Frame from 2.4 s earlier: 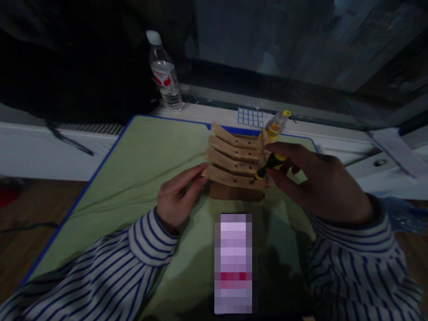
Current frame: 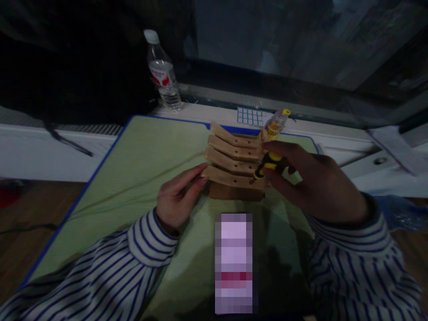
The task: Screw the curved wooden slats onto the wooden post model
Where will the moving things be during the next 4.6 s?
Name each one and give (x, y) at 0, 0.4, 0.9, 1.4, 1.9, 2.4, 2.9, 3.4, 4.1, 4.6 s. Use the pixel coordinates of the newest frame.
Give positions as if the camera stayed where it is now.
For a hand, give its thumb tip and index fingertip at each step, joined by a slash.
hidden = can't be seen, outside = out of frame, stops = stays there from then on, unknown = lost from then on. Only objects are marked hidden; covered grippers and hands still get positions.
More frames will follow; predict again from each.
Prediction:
right hand: (270, 173)/(263, 148) (269, 173)/(265, 148) (268, 173)/(269, 149) (268, 173)/(270, 151) (270, 174)/(263, 155) (278, 175)/(267, 154) (276, 176)/(269, 160) (272, 172)/(267, 154) (272, 168)/(269, 154) (264, 170)/(265, 156)

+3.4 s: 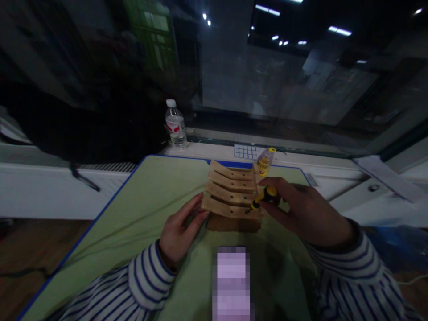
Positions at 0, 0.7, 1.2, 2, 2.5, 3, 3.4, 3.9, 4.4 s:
yellow and black screwdriver: (263, 196) (265, 194) (262, 193) (258, 194) (258, 193) (257, 191) (257, 189) stops
left hand: (207, 213)/(203, 193) (209, 209)/(205, 192) (209, 209)/(207, 191) (209, 208)/(206, 192) (208, 209)/(205, 192) (200, 206)/(206, 202) (252, 205)/(256, 194) (262, 206)/(254, 201) (259, 202)/(256, 199)
right hand: (266, 201)/(260, 185) (265, 197)/(262, 185) (259, 199)/(258, 187) (260, 201)/(249, 180) (259, 199)/(251, 179) (256, 197)/(252, 177) (257, 195)/(250, 177) (257, 196)/(252, 178) (257, 198)/(254, 172)

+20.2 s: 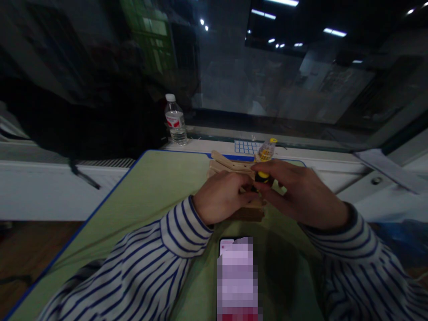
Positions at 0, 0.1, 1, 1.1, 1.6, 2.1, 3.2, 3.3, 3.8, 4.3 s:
right hand: (259, 186)/(250, 171) (259, 186)/(251, 167) (258, 186)/(251, 172) (258, 187)/(252, 172) (260, 186)/(252, 173) (258, 187)/(253, 174) (258, 188)/(252, 175) (259, 188)/(252, 174) (259, 187)/(256, 175) (257, 188)/(258, 176)

